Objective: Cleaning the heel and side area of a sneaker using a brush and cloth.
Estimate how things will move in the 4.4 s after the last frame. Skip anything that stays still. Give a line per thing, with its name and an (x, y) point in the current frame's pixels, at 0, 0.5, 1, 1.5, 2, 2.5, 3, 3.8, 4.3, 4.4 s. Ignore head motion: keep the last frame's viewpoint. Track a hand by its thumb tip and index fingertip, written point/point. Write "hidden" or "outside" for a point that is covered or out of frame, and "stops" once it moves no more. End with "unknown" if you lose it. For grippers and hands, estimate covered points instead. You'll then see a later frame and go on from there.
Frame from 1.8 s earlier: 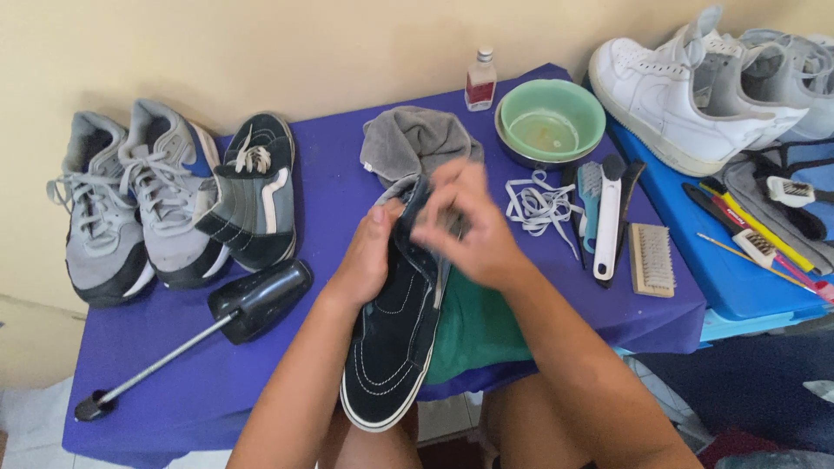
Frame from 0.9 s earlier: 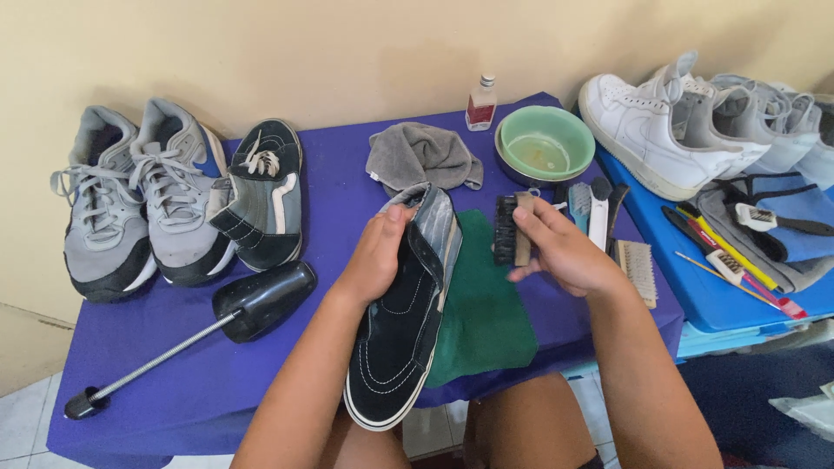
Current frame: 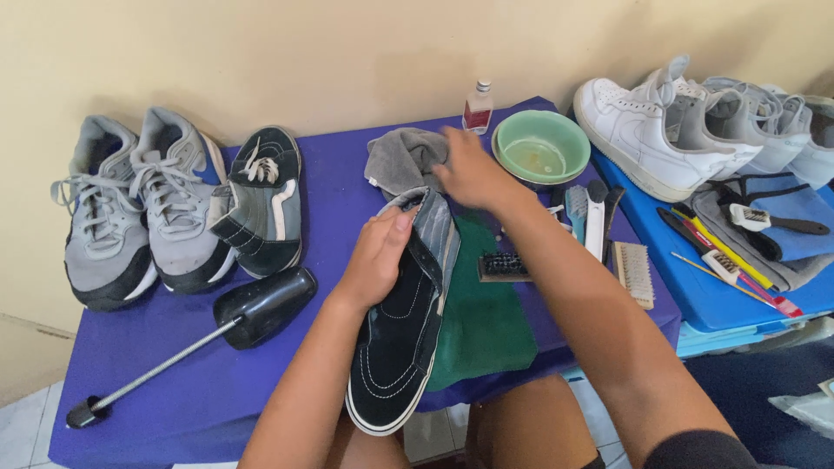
unlaced black and blue high-top sneaker: (401, 313) (398, 311) (400, 315) (401, 312) (401, 308) (401, 312) (402, 307) (393, 303) (387, 296) (386, 297)
wooden brush with black bristles: (506, 267) (506, 267) (506, 267) (506, 267) (506, 267) (506, 267) (506, 267) (501, 274) (525, 201) (535, 155)
grey cloth: (410, 159) (476, 122) (432, 221) (425, 201) (442, 162) (428, 199) (450, 153) (383, 148) stops
left hand: (401, 211)/(424, 245) (402, 214)/(434, 212) (385, 215)/(412, 245) (380, 204)/(429, 229) (396, 229)/(409, 225) (401, 230)/(416, 220) (407, 222)/(422, 217) (381, 213)/(401, 205) (360, 210)/(369, 206) (361, 213)/(370, 206)
right hand: (434, 168)/(443, 129) (506, 101)/(503, 83) (445, 233)/(428, 177) (424, 182)/(425, 174) (483, 122)/(464, 137) (422, 193)/(432, 165) (450, 112)/(471, 102) (488, 271)/(489, 242) (533, 196)/(539, 148) (542, 142)/(557, 110)

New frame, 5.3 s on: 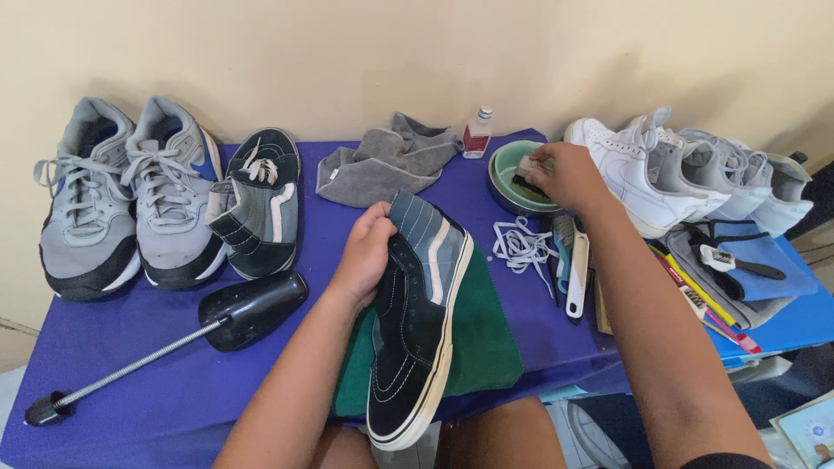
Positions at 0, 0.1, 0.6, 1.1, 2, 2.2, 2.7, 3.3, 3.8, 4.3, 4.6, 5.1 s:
wooden brush with black bristles: (532, 177) (532, 177) (531, 170) (535, 154) (487, 172) (458, 240) (457, 206) (460, 218) (461, 213) (465, 200) (463, 209) (466, 208)
left hand: (394, 232)/(401, 226) (393, 231)/(401, 226) (396, 230)/(405, 222) (417, 224)/(413, 220) (407, 230)/(404, 219) (402, 230)/(400, 218) stops
right hand: (530, 173)/(531, 158) (531, 176)/(532, 160) (532, 168)/(532, 153) (532, 161)/(535, 137) (488, 189)/(475, 152) (439, 282)/(408, 259) (432, 234)/(423, 214) (428, 248)/(416, 240) (430, 243)/(421, 232) (440, 229)/(435, 214) (435, 241)/(431, 224) (435, 244)/(435, 226)

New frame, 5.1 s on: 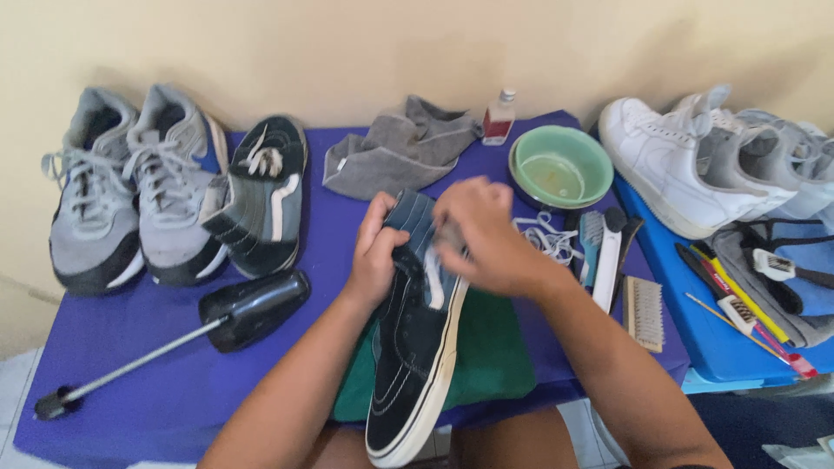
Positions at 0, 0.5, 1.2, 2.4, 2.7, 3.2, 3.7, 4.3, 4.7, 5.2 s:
wooden brush with black bristles: (451, 238) (450, 249) (451, 235) (482, 201) (454, 238) (449, 249) (447, 253) (449, 249) (464, 213) (468, 209)
left hand: (404, 233)/(400, 218) (405, 233)/(402, 217) (407, 231)/(406, 218) (416, 229)/(427, 220) (411, 229)/(420, 211) (417, 233)/(426, 216) (413, 232)/(423, 219) (412, 230)/(419, 215) stops
right hand: (440, 248)/(440, 230) (436, 265)/(438, 244) (432, 246)/(442, 229) (497, 210)/(483, 162) (444, 257)/(442, 215) (435, 277)/(432, 234) (431, 275)/(429, 236) (432, 273)/(434, 234) (451, 228)/(460, 195) (453, 225)/(462, 195)

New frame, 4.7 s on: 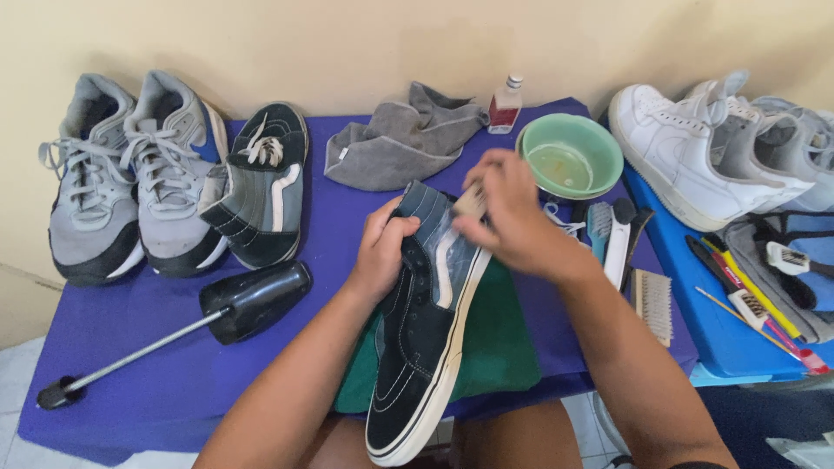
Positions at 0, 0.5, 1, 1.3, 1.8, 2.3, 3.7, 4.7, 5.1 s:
wooden brush with black bristles: (470, 205) (474, 200) (466, 214) (470, 206) (470, 230) (466, 250) (468, 207) (446, 252) (514, 172)
right hand: (457, 220)/(467, 186) (459, 217)/(468, 186) (453, 232)/(457, 197) (455, 225)/(465, 189) (452, 247)/(455, 212) (448, 272)/(446, 238) (451, 225)/(464, 190) (429, 277)/(431, 236) (532, 163)/(518, 152)

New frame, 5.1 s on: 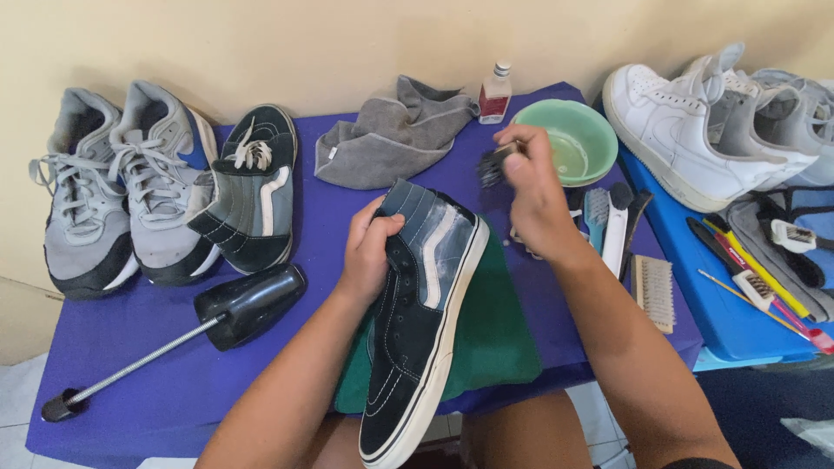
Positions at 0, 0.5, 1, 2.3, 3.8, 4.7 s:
wooden brush with black bristles: (499, 163) (443, 231) (483, 196) (502, 235) (459, 208) (465, 197)
right hand: (517, 153)/(503, 142) (428, 244)/(427, 215) (496, 184)/(480, 177) (484, 244)/(488, 243) (441, 223)/(450, 192) (445, 210)/(454, 185)

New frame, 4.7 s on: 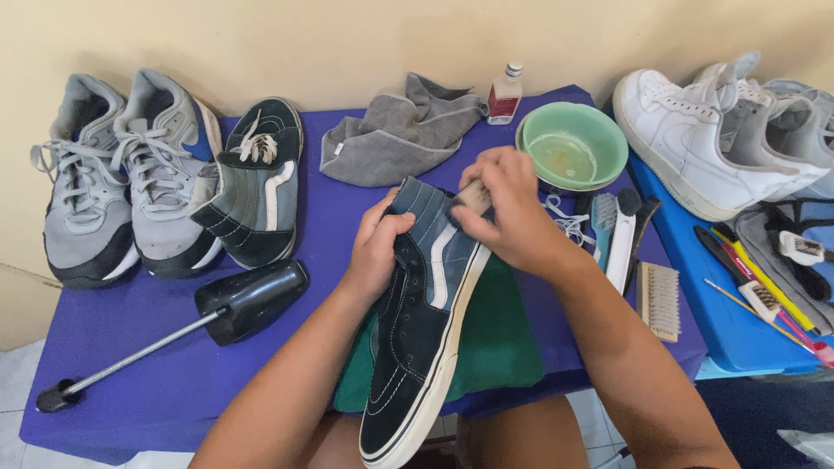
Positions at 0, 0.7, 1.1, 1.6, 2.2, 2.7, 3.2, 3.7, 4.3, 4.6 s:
wooden brush with black bristles: (472, 199) (468, 202) (464, 234) (471, 255) (460, 259) (466, 202) (482, 187) (485, 201) (489, 235) (494, 241)
left hand: (414, 216)/(411, 197) (412, 216)/(409, 195) (410, 214)/(408, 191) (409, 216)/(409, 194) (408, 215)/(408, 195) (416, 220)/(422, 209) (413, 216)/(408, 191) (391, 217)/(392, 212) (392, 216)/(397, 203) (400, 217)/(404, 213)
right hand: (451, 211)/(461, 187) (451, 215)/(456, 191) (443, 249)/(447, 225) (452, 276)/(454, 261) (436, 282)/(443, 263) (444, 199)/(460, 190) (527, 150)/(494, 161) (523, 168)/(509, 167) (477, 195)/(489, 193) (470, 175)/(476, 163)

